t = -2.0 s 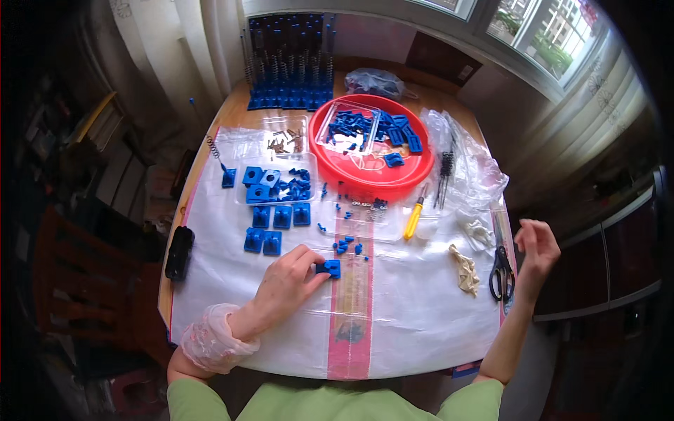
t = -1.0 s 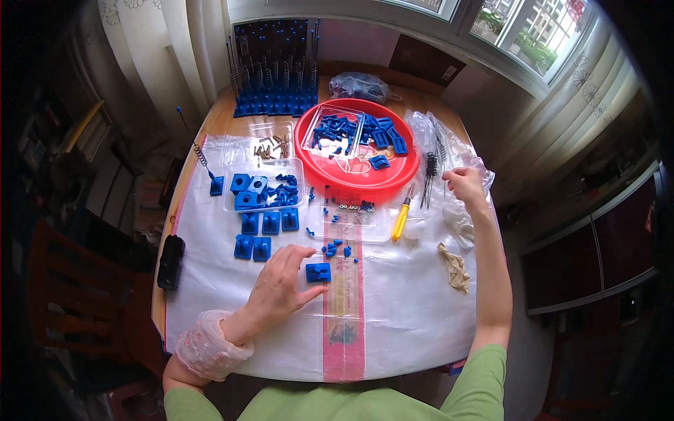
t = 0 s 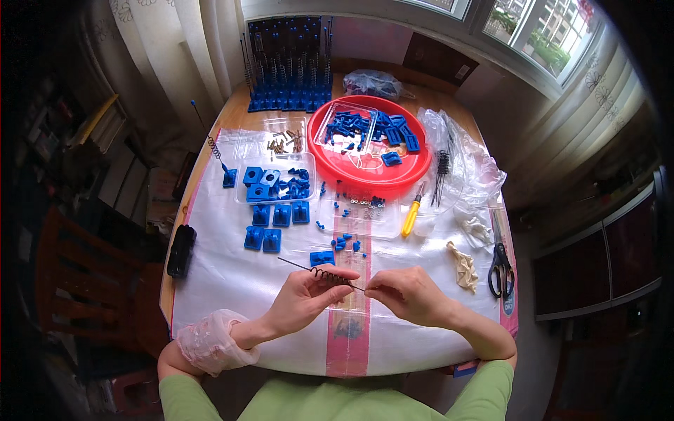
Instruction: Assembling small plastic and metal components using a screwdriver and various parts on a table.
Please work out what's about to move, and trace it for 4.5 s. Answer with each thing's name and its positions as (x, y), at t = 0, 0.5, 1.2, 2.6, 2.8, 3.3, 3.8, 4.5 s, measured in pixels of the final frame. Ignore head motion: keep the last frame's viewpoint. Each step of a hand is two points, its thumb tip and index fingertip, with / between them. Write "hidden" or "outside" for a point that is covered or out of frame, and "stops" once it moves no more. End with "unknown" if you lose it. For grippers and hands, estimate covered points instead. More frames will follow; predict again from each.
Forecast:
black coiled wire antenna: (326, 275) (310, 257) (300, 253) stops
small white glue bottle: (422, 227) (422, 227) (453, 227) (443, 248) stops
left hand: (347, 293)/(354, 276) (327, 266)/(326, 244) (314, 258)/(307, 250) stops
right hand: (369, 294)/(370, 290) (439, 245)/(453, 222) (446, 231)/(453, 222) (450, 236)/(447, 247) stops

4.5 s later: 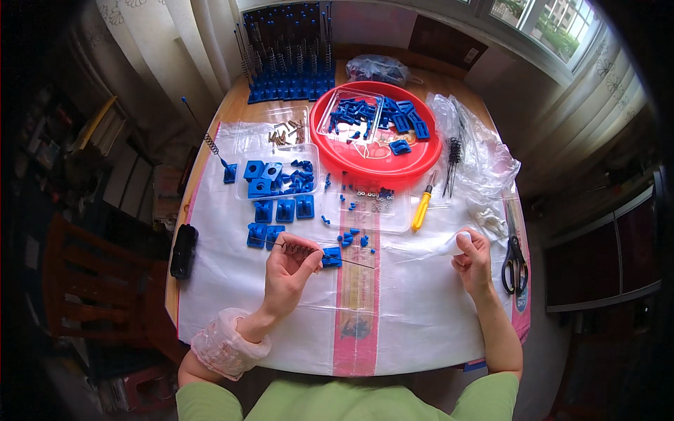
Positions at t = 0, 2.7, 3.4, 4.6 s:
black coiled wire antenna: (301, 249) (302, 250) (301, 250) (309, 262)
small white glue bottle: (456, 245) (456, 245) (456, 244) (469, 233)
left hand: (319, 254)/(308, 246) (319, 255)/(309, 247) (318, 255)/(310, 247) (327, 271)/(315, 255)
right hand: (459, 234)/(460, 245) (457, 236)/(457, 242) (458, 234)/(458, 243) (469, 239)/(468, 230)

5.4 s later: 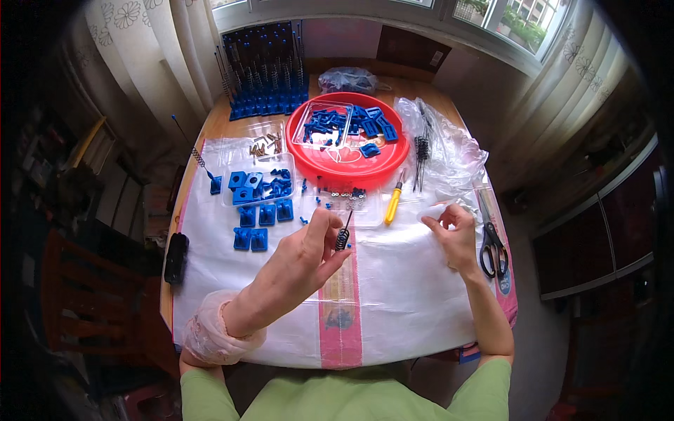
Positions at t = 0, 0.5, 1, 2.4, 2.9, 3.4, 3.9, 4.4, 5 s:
black coiled wire antenna: (342, 238) (338, 234) (342, 234) (397, 208) (401, 203) (405, 193) (398, 195) (392, 199) (391, 202)
small white glue bottle: (435, 216) (412, 210) (409, 210) hidden hidden hidden hidden hidden hidden
left hand: (348, 253)/(335, 227) (345, 250)/(331, 221) (349, 249)/(337, 221) (340, 251)/(345, 244) (344, 255)/(346, 250) (348, 290)/(345, 282) (348, 297)/(348, 293) (343, 292)/(344, 287) (345, 290)/(350, 284)
right hand: (424, 218)/(434, 218) (409, 215)/(419, 206) (420, 213)/(428, 203) (383, 232)/(383, 225) (387, 226)/(387, 222) (391, 220)/(391, 219) (384, 218)/(385, 217) (376, 223)/(376, 221) (375, 226)/(375, 224)

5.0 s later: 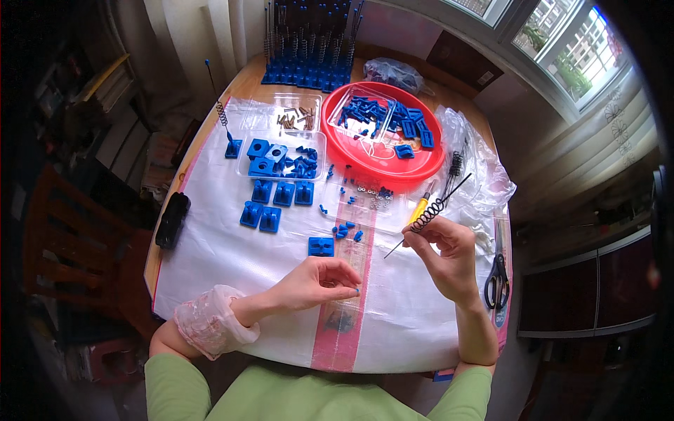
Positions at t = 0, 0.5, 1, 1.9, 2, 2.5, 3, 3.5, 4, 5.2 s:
black coiled wire antenna: (428, 215) (431, 214) (433, 214) (432, 219) (433, 220) (431, 228) (430, 227) (428, 227) (418, 239) (398, 250)
tiny blue tip cap: (357, 292) (358, 283) (357, 289) (356, 278) (356, 278) (354, 280) (355, 282) (355, 280) stops
left hand: (353, 293)/(359, 288) (353, 288)/(361, 284) (352, 292)/(356, 285) (352, 284)/(357, 278) (353, 283)/(358, 277) (352, 286)/(352, 279) (353, 288)/(356, 280) (352, 286)/(354, 279) (352, 283)/(357, 276) (351, 282)/(356, 274)
right hand: (406, 236)/(405, 233) (407, 236)/(407, 231) (408, 236)/(409, 229) (407, 239)/(408, 233) (407, 240)/(408, 233) (402, 247)/(404, 241) (402, 247)/(404, 239) (401, 247)/(403, 240) (388, 260)/(388, 252) (374, 267)/(376, 258)

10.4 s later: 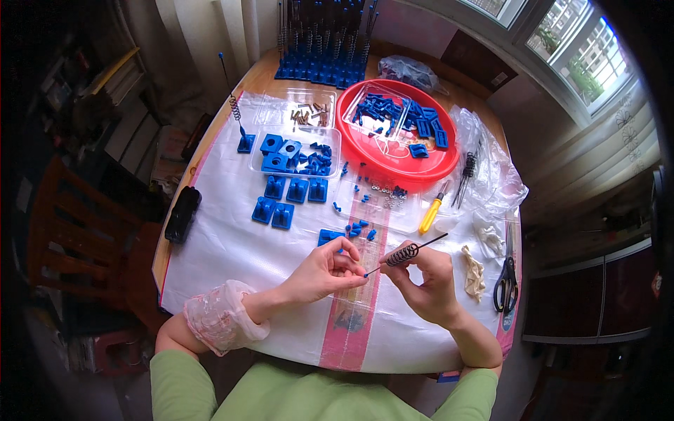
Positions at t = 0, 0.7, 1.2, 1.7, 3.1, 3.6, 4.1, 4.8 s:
black coiled wire antenna: (402, 255) (397, 243) (379, 245) (379, 249) (386, 242) stops
crumpled cream rag: (473, 274) (473, 274) (473, 274) (473, 274) hidden (399, 275) (390, 268) (387, 267)
left hand: (363, 281)/(356, 261) (358, 291)/(349, 276) (345, 279)/(352, 241) (381, 256)/(397, 248) (387, 251)/(397, 242) stops
right hand: (383, 269)/(385, 260) (384, 258)/(386, 250) (374, 257)/(377, 253) (373, 263)/(372, 254) (407, 274)/(405, 269) (388, 274)/(389, 267) (373, 266)/(375, 262) (371, 267)/(375, 262)

